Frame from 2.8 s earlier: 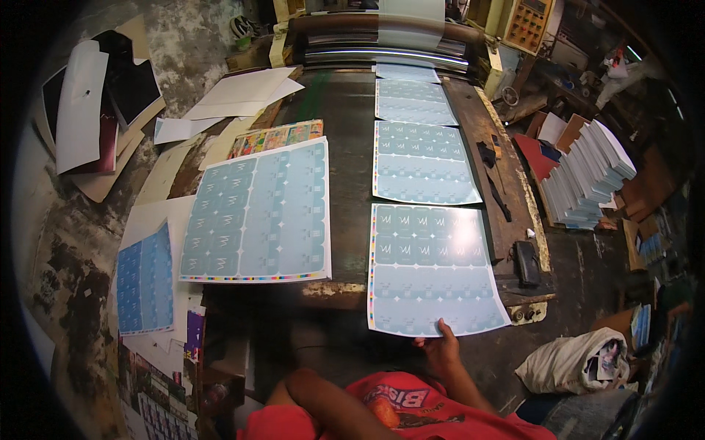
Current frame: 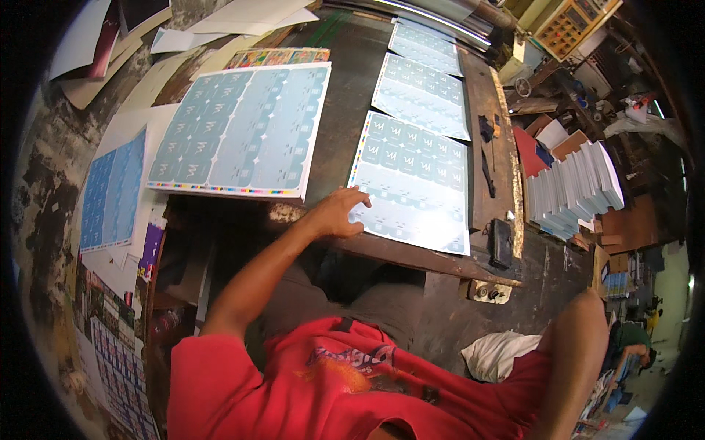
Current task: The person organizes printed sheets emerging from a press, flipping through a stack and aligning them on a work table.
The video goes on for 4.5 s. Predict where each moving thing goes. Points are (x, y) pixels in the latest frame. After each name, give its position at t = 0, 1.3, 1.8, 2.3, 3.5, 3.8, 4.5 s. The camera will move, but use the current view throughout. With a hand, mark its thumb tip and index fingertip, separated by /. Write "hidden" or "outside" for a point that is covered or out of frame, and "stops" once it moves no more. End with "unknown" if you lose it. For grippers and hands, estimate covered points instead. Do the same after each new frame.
light blue printed sheet: (413, 181) hidden (480, 37) stops
light blue printed sheet: (240, 130) (374, 146) (410, 210) (416, 178) (465, 96) stops
light blue printed sheet: hidden (246, 131) (246, 131) (246, 131) (246, 116) (378, 145) (428, 185)
light blue printed sheet: hidden hidden hidden hidden hidden (231, 117) (258, 114)
left hand: (357, 225)/(366, 206) (364, 209)/(363, 203) (351, 238)/(354, 236) (367, 197)/(365, 194) (243, 162)/(263, 167) (336, 247)/(335, 239) (282, 188)/(281, 173)

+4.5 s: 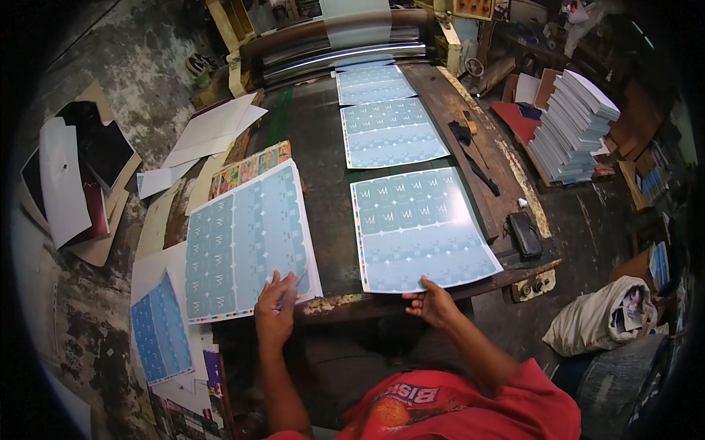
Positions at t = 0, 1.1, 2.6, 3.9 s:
light blue printed sheet: (421, 231) (356, 74) stops
light blue printed sheet: (247, 244) (412, 265) (361, 103) (361, 103)
light blue printed sheet: hidden (245, 244) (273, 236) (412, 247)
light blue printed sheet: hidden hidden (197, 258) (242, 248)
left hand: (298, 292)/(292, 279) (323, 310)/(304, 280) (297, 299)/(305, 299) (287, 280)/(290, 275)
right hand: (424, 277)/(409, 288) (431, 309)/(422, 313) (432, 255)/(417, 257) (449, 300)/(428, 309)

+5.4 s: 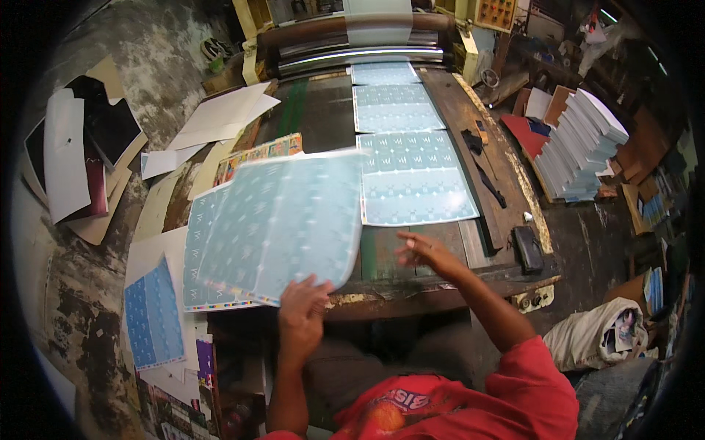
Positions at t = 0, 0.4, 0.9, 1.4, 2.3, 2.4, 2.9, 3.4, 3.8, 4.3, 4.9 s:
light blue printed sheet: (292, 225) (407, 243) (429, 242) (390, 110) stops
light blue printed sheet: (202, 253) (202, 253) (250, 234) (364, 246) (435, 299) (438, 292) (428, 250) (409, 184) stops
light blue printed sheet: hidden hidden hidden (255, 235) (255, 235) (255, 235) (255, 235) (248, 237) (256, 238) (255, 233) (241, 234)
left hand: (323, 298)/(326, 286) (334, 309)/(323, 271) (265, 266)/(280, 268) (360, 335)/(360, 334) (322, 296)/(304, 273) (322, 295)/(305, 272) (315, 287)/(303, 272) (289, 283)/(294, 271) (300, 278)/(303, 279) (314, 287)/(307, 278) (240, 272)/(257, 270)
right hand: (411, 240)/(404, 235) (427, 296)/(415, 302) (439, 294)/(421, 301) (447, 291)/(428, 285) (454, 351)/(440, 355) (454, 342)/(441, 347) (467, 307)/(446, 312) (424, 247)/(413, 236) (263, 152)/(264, 159) (336, 189)/(344, 176) (419, 226)/(417, 219)

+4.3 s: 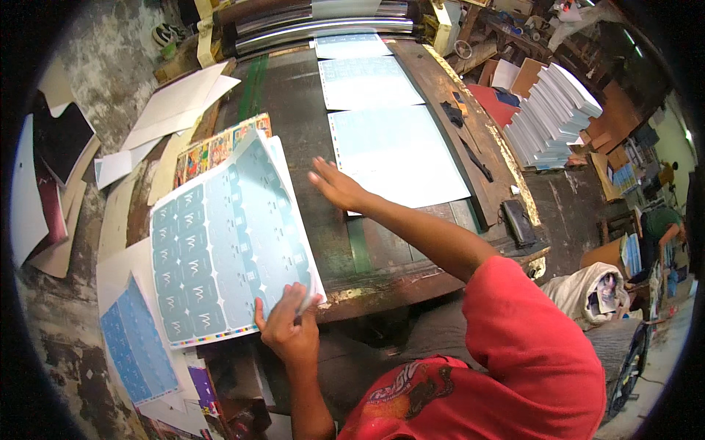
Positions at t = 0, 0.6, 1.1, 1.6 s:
light blue printed sheet: (229, 244) (212, 248) (410, 210) (409, 194)
light blue printed sheet: hidden (280, 255) (280, 255) (232, 256)
left hand: (310, 298)/(299, 289) (224, 298)/(242, 291) (353, 320)/(307, 270) (294, 297)/(292, 281)
right hand: (311, 178)/(317, 161) (409, 210)/(402, 202) (413, 269)/(401, 276) (410, 233)/(395, 248)

